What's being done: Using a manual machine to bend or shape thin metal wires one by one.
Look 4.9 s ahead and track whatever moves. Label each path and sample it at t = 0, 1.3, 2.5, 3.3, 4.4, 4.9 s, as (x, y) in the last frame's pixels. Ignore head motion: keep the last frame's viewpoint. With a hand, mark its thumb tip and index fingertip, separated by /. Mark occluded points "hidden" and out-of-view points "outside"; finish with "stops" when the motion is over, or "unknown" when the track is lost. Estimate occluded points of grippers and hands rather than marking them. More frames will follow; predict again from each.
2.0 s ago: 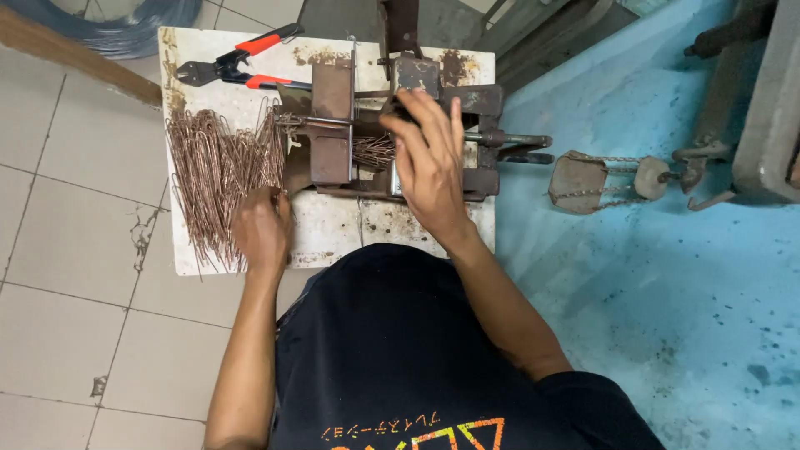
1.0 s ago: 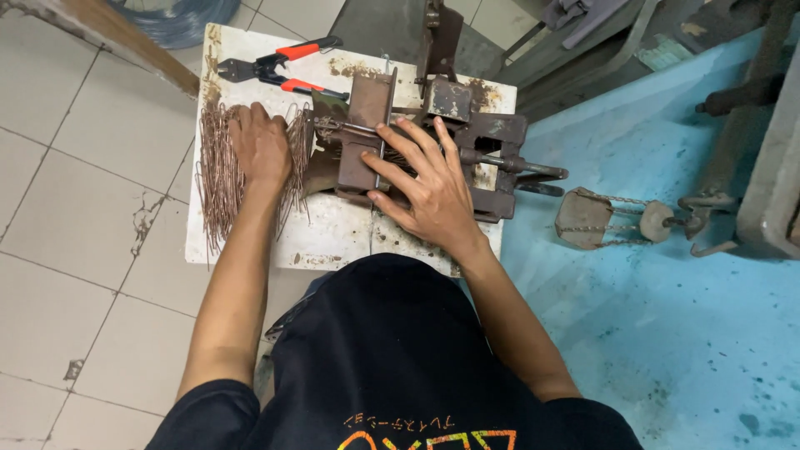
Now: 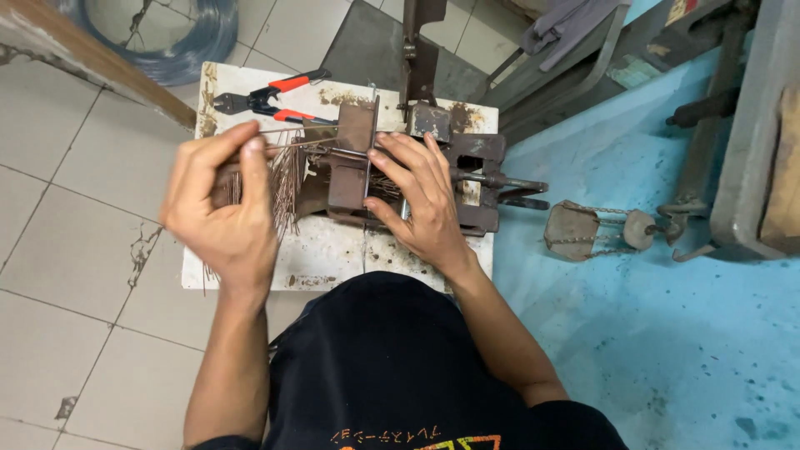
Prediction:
U-shaped copper wire: (288, 138) (356, 155) (360, 156) (358, 158) (348, 154) (348, 157)
left hand: (249, 142)/(251, 127) (321, 161)/(334, 149) (337, 191)/(355, 159) (362, 191)/(354, 164) (365, 194)/(367, 147) (356, 194)/(375, 155)
right hand: (362, 203)/(368, 154) (379, 163)/(377, 164) (396, 187)/(392, 159) (354, 253)/(368, 235) (382, 203)/(379, 167) (523, 168)/(570, 159)

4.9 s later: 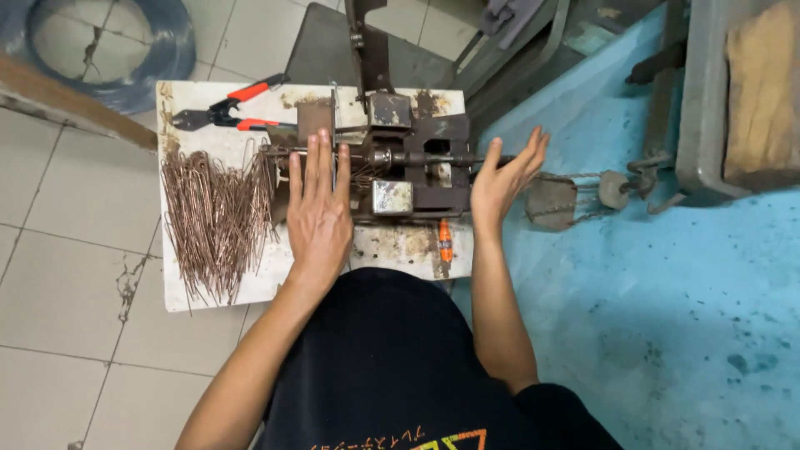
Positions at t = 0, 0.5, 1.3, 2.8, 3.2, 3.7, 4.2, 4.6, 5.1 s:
hinged metal clamp lever with black handle: (362, 10) (362, 10) (362, 10) (362, 10) (362, 10) outside outside (412, 167) (404, 172)
left hand: (329, 189)/(342, 147) (338, 184)/(347, 144) (325, 189)/(336, 137) (346, 183)/(332, 138) (387, 127)/(364, 64) outside outside (463, 255)/(435, 265) (450, 266)/(425, 269)
right hand: (495, 142)/(539, 126) (496, 145)/(513, 134) (488, 146)/(497, 140) (518, 174)/(524, 181) (529, 180)/(518, 185) (523, 185)/(502, 177) (536, 183)/(502, 160) (539, 174)/(506, 152) (557, 175)/(516, 130)

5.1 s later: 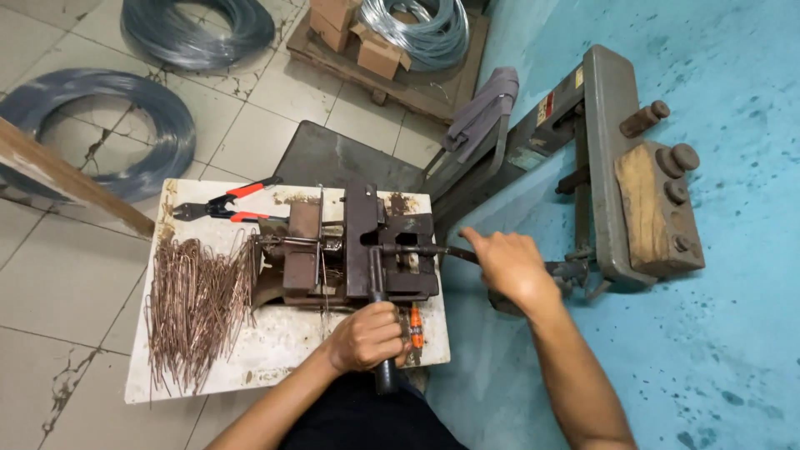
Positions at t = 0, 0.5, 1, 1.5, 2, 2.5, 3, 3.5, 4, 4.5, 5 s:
metal crank handle: (468, 255) (479, 231) (445, 216) (443, 291) (478, 249) (438, 218) (448, 296) (482, 249) (442, 232) (450, 288) (481, 269)
right hand: (501, 265)/(466, 229) (488, 230)/(515, 214) (454, 188)/(447, 177) (436, 337)/(438, 324) (508, 247)/(522, 252) (445, 202)/(440, 186) (445, 352)/(448, 342) (517, 248)/(523, 251) (440, 210)/(435, 208) (441, 334)/(448, 333) (519, 297)/(526, 296)

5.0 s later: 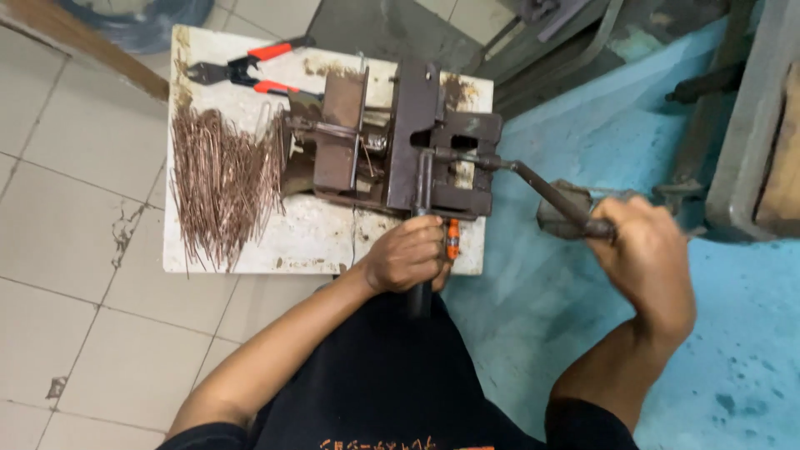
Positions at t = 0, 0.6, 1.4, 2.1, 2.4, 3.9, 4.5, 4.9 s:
metal crank handle: (551, 196) (559, 129) (491, 177) (542, 183) (545, 100) (537, 194) (546, 96) (504, 104)
right hand: (590, 237)/(602, 238) (597, 94)/(622, 87) (465, 217)/(478, 214) (575, 212)/(584, 214) (609, 57)/(602, 44) (583, 250)/(572, 210) (587, 58)/(595, 17) (511, 71)/(516, 35)

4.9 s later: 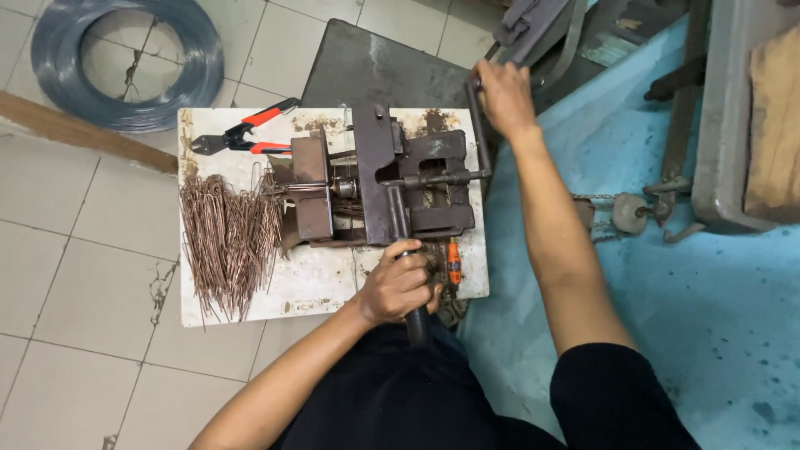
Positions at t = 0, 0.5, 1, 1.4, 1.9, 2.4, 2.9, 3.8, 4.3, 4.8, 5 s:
metal crank handle: (479, 127) (486, 180) (493, 223) (520, 210) (530, 147) (494, 109) (506, 178) (510, 222) (522, 199) (492, 208) (488, 186)
left hand: (439, 282)/(423, 294) (441, 275)/(427, 290) (438, 277)/(426, 291) (443, 284)/(430, 294) (453, 291)/(436, 293) (440, 275)/(425, 288) (439, 276)/(428, 289) (442, 273)/(431, 286) (443, 274)/(425, 287) (445, 281)/(432, 287) (443, 284)/(431, 288)
right hand: (480, 96)/(478, 64) (480, 191)/(482, 190) (488, 276)/(504, 280) (559, 236)/(572, 253) (590, 109)/(592, 124) (507, 55)/(505, 50) (483, 178)/(485, 180) (548, 276)/(556, 275) (586, 216)/(603, 239) (508, 257)/(515, 235) (497, 225)/(500, 205)

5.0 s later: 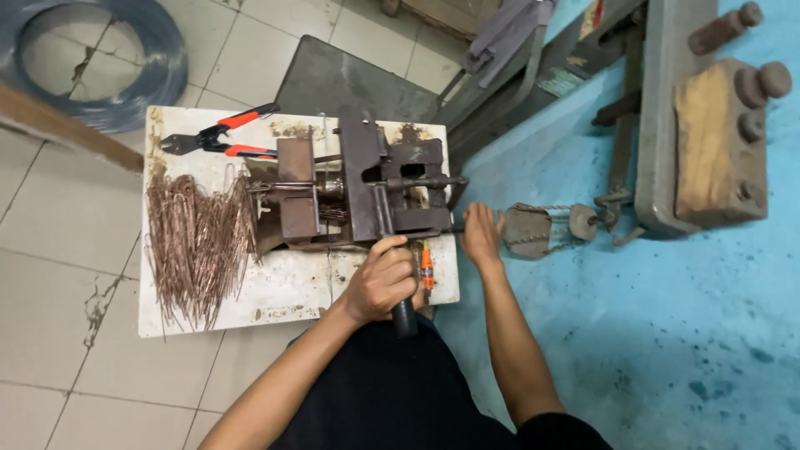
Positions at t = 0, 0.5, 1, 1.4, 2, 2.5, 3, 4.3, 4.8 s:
hinged metal clamp lever with black handle: (380, 196) (377, 173) (391, 165) (404, 104) (371, 17) (351, 12) (338, 21) stops
metal crank handle: (456, 200) (458, 190) (464, 191) (468, 190) (466, 189) (475, 196) (470, 187) (457, 194) (457, 194)
left hand: (424, 284)/(410, 289) (436, 256)/(417, 270) (448, 218)/(428, 202) (408, 89)/(408, 61) (374, 39)/outside (361, 25)/outside (339, 173)/(350, 159) (242, 243)/(236, 231) (234, 214)/(235, 212)
right hand: (464, 237)/(468, 218) (453, 224)/(451, 198) (478, 184)/(454, 169) (466, 175)/(451, 170) (463, 167)/(451, 172) (483, 169)/(477, 169) (493, 171)/(478, 173) (271, 226)/(267, 190) (272, 235)/(271, 198)

